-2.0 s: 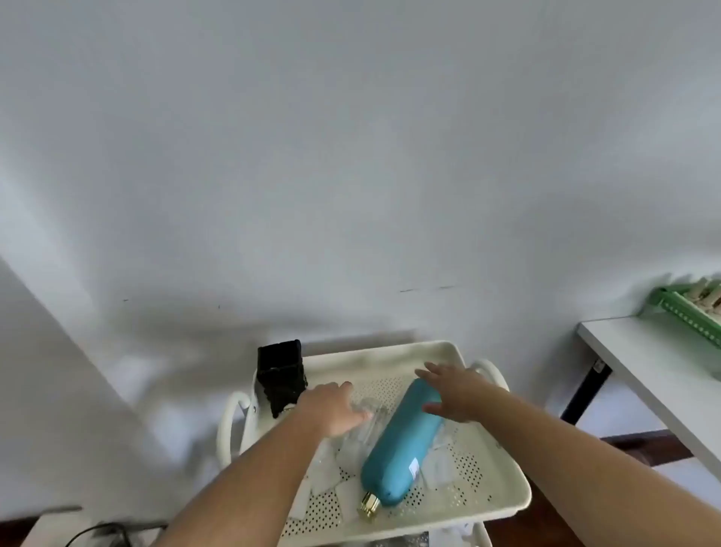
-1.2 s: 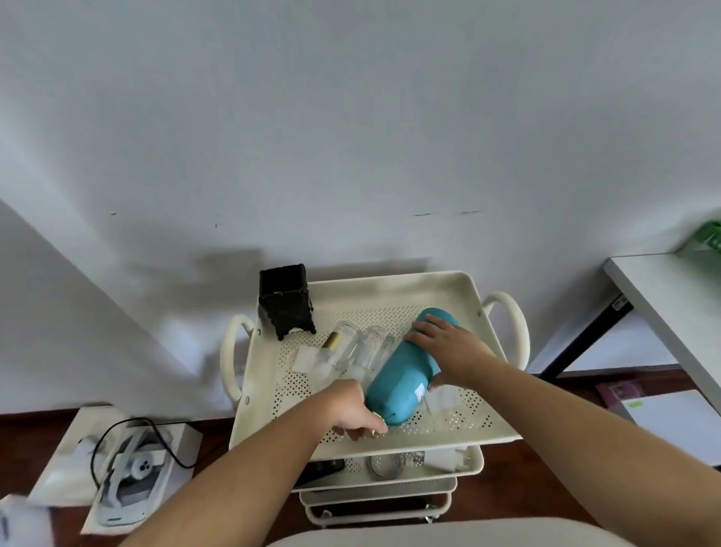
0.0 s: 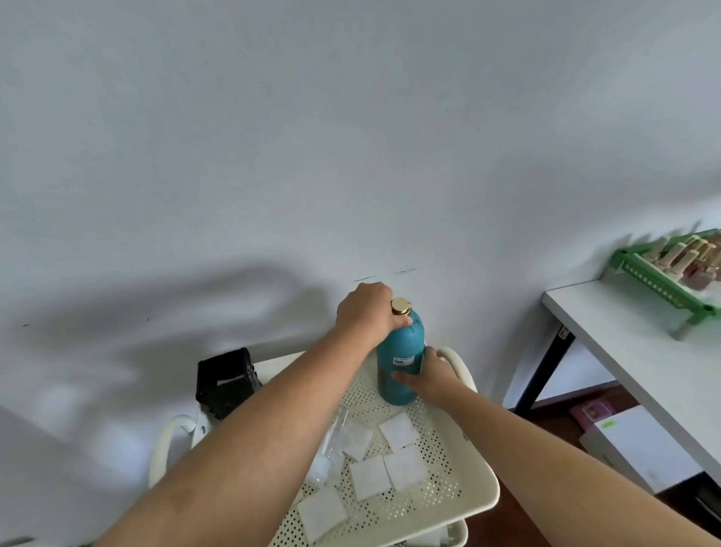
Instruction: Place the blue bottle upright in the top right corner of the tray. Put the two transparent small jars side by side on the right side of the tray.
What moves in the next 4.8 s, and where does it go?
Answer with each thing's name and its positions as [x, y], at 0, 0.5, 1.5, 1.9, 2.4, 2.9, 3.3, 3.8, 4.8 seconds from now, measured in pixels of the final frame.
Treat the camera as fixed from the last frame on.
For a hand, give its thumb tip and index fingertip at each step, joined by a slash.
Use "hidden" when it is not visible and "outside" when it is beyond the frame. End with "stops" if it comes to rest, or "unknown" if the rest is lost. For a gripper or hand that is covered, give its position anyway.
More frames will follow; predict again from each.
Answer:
blue bottle with gold cap: [400, 354] [400, 352] [400, 352] [400, 352] [400, 352] [400, 352] [400, 353] [402, 334] [410, 326]
small clear jar with white cap: hidden [282, 452] [286, 417] [292, 400] [302, 390] [298, 384] [296, 379] [296, 379] [293, 394]
small clear jar with white cap: [328, 449] [316, 452] [323, 437] [314, 402] [329, 384] [327, 392] stops
left hand: [410, 317]/[386, 313] [288, 426]/[280, 405] [286, 430]/[272, 401] [289, 405]/[283, 380] [293, 383]/[298, 354] [330, 370]/[334, 349] [386, 367]/[380, 321] [394, 343]/[385, 303] [297, 383]/[301, 358]
right hand: [394, 372]/[414, 355] [332, 438]/[315, 413] [340, 437]/[312, 422] [327, 414]/[320, 376] [330, 393]/[342, 361] [403, 389]/[401, 403] [396, 364]/[418, 315] [402, 342]/[415, 291] [337, 390]/[317, 365]

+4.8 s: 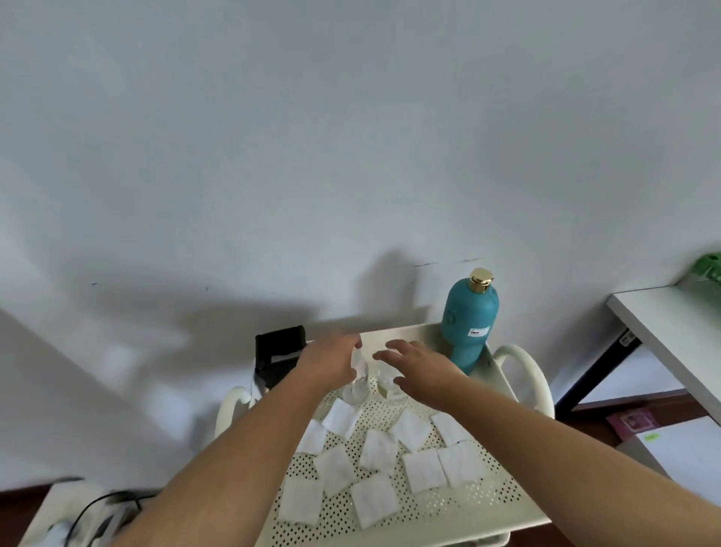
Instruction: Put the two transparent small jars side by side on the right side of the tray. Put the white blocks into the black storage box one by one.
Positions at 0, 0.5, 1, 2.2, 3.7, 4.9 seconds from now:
small clear jar with white cap: [356, 379] [384, 362] [399, 342] [357, 338] stops
small clear jar with white cap: [391, 381] [416, 362] [424, 333] [392, 335] stops
white square pad: [312, 436] hidden hidden [303, 439] [209, 355] [228, 357]
white square pad: [340, 417] [340, 417] [340, 417] [332, 423] [276, 345] [283, 353]
left hand: [355, 367]/[359, 342] [390, 358]/[388, 330] [400, 343]/[399, 318] [303, 442]/[288, 431] [210, 355]/[205, 349] [226, 358]/[223, 350]
right hand: [395, 378]/[375, 350] [426, 357]/[415, 334] [428, 347]/[412, 312] [337, 426]/[343, 401] [283, 327]/[284, 332] [291, 328]/[293, 344]

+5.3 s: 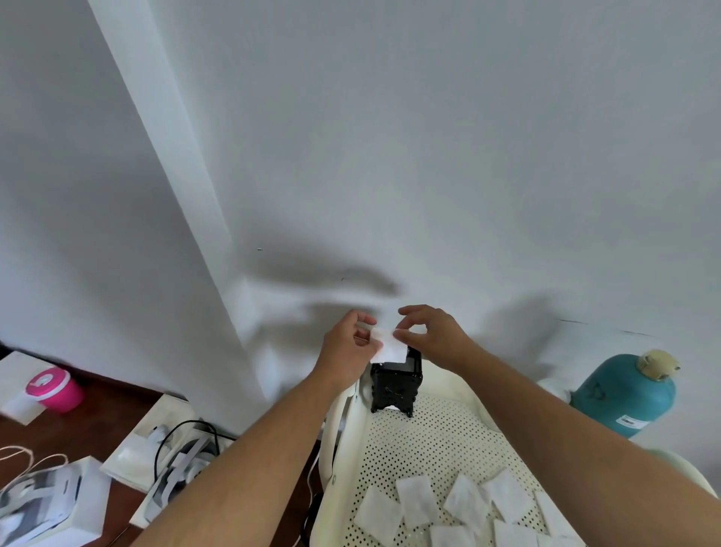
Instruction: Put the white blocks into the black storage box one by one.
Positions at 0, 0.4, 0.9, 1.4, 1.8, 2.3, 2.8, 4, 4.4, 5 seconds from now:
white square pad: [380, 514] [380, 514] [380, 514] [380, 514] [380, 514] [380, 514] [380, 514] [382, 520] [395, 488] [381, 337]
white square pad: [417, 500] [417, 500] [417, 500] [417, 500] [417, 500] [417, 500] [417, 500] [415, 507] [429, 469] [442, 346]
left hand: [379, 342]/[376, 323] [384, 380]/[376, 326] [377, 374]/[381, 327] [378, 376]/[380, 329] [381, 378]/[381, 332] [380, 378]/[381, 331] [380, 377]/[381, 331] [374, 494]/[377, 479] [384, 478]/[386, 474] [374, 331]/[375, 321]
right hand: [394, 332]/[395, 336] [405, 338]/[406, 343] [407, 348]/[403, 353] [407, 348]/[401, 345] [417, 356]/[410, 341] [394, 352]/[383, 351] [392, 351]/[391, 355] [421, 499]/[406, 466] [433, 471]/[431, 458] [451, 339]/[447, 337]

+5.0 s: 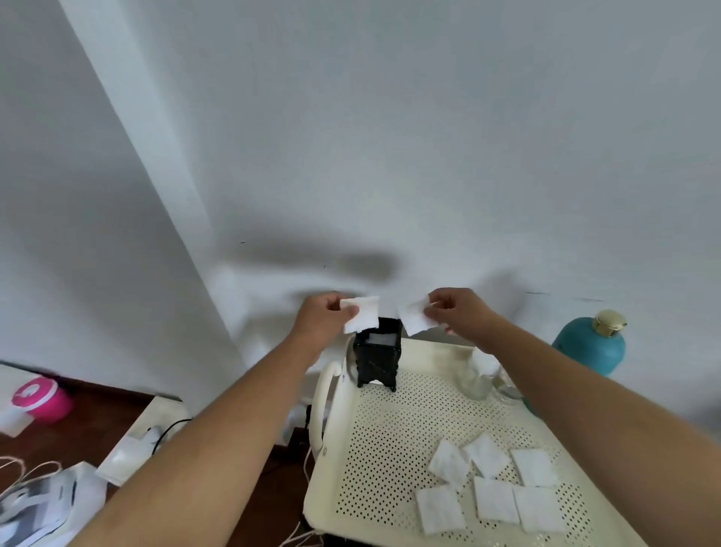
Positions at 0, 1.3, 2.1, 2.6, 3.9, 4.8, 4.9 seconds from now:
white square pad: [360, 314] [336, 321] [372, 318] [377, 331] [375, 337] [381, 338] [381, 338]
white square pad: [417, 318] [372, 335] hidden hidden hidden hidden hidden
left hand: [355, 310]/[356, 301] [331, 318]/[328, 314] [366, 313]/[363, 303] [367, 355]/[361, 311] [367, 351]/[365, 310] [433, 408]/[439, 402] [438, 444]/[443, 420]
right hand: [427, 313]/[423, 312] [382, 326]/[379, 327] [375, 308]/[380, 310] [385, 323]/[390, 330] [389, 329]/[381, 331] [476, 407]/[464, 409] [488, 437]/[471, 425]

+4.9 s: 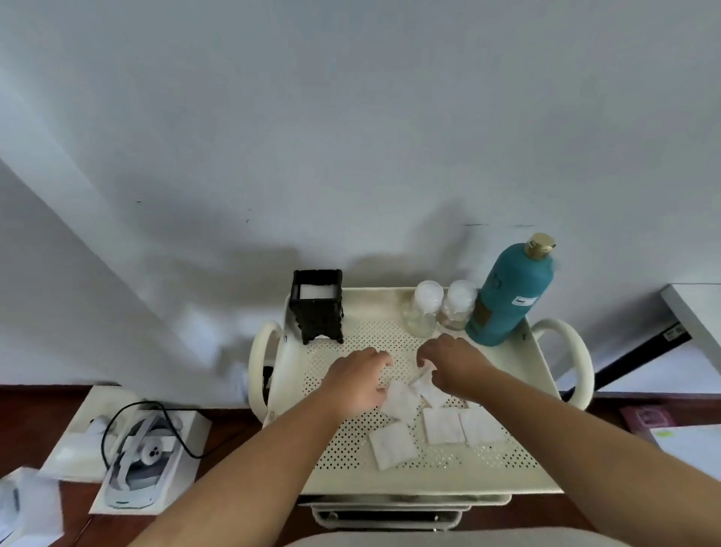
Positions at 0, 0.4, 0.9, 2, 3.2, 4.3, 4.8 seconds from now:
white square pad: [400, 401] [402, 406] [375, 318] [253, 291] [301, 274] [311, 280] [314, 288]
white square pad: [429, 387] [430, 385] [402, 309] [313, 286] hidden hidden hidden
left hand: [386, 386]/[390, 362] [394, 401]/[390, 389] [367, 325]/[361, 320] [244, 293]/[250, 300] [292, 275]/[294, 269] [311, 311]/[298, 260] [307, 309]/[301, 263]
right hand: [434, 371]/[417, 362] [435, 391]/[433, 373] [403, 318]/[425, 321] [317, 273]/[316, 277] [308, 263]/[316, 268] [311, 270]/[314, 268] [308, 278]/[311, 282]

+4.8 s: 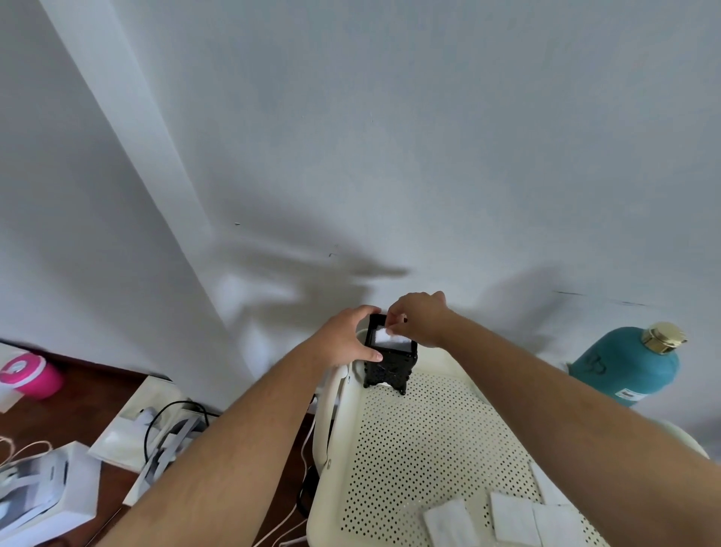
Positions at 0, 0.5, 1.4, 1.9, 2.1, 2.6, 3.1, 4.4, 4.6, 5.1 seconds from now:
white square pad: [451, 524] [451, 524] [451, 524] [460, 528] [456, 496] [449, 437] [394, 296] [373, 318] [388, 317] [387, 333]
white square pad: [514, 519] [514, 519] [514, 519] [508, 517] [517, 534] [514, 479] [465, 335] [396, 337] hidden hidden
left hand: [380, 356]/[378, 306] [379, 356]/[378, 307] [467, 465]/[470, 450] [453, 529]/[449, 512] [448, 508]/[448, 491] [446, 435]/[445, 440] [383, 295]/[381, 288] [358, 309]/[357, 302] [377, 319]/[374, 298] [378, 353]/[375, 306]
right hand: [386, 324]/[387, 328] [392, 323]/[400, 321] [498, 460]/[496, 454] [513, 515]/[514, 505] [510, 516]/[508, 486] [501, 475]/[512, 466] [466, 326]/[464, 323] [384, 303]/[383, 310] [394, 308]/[400, 316] [394, 328]/[404, 330]

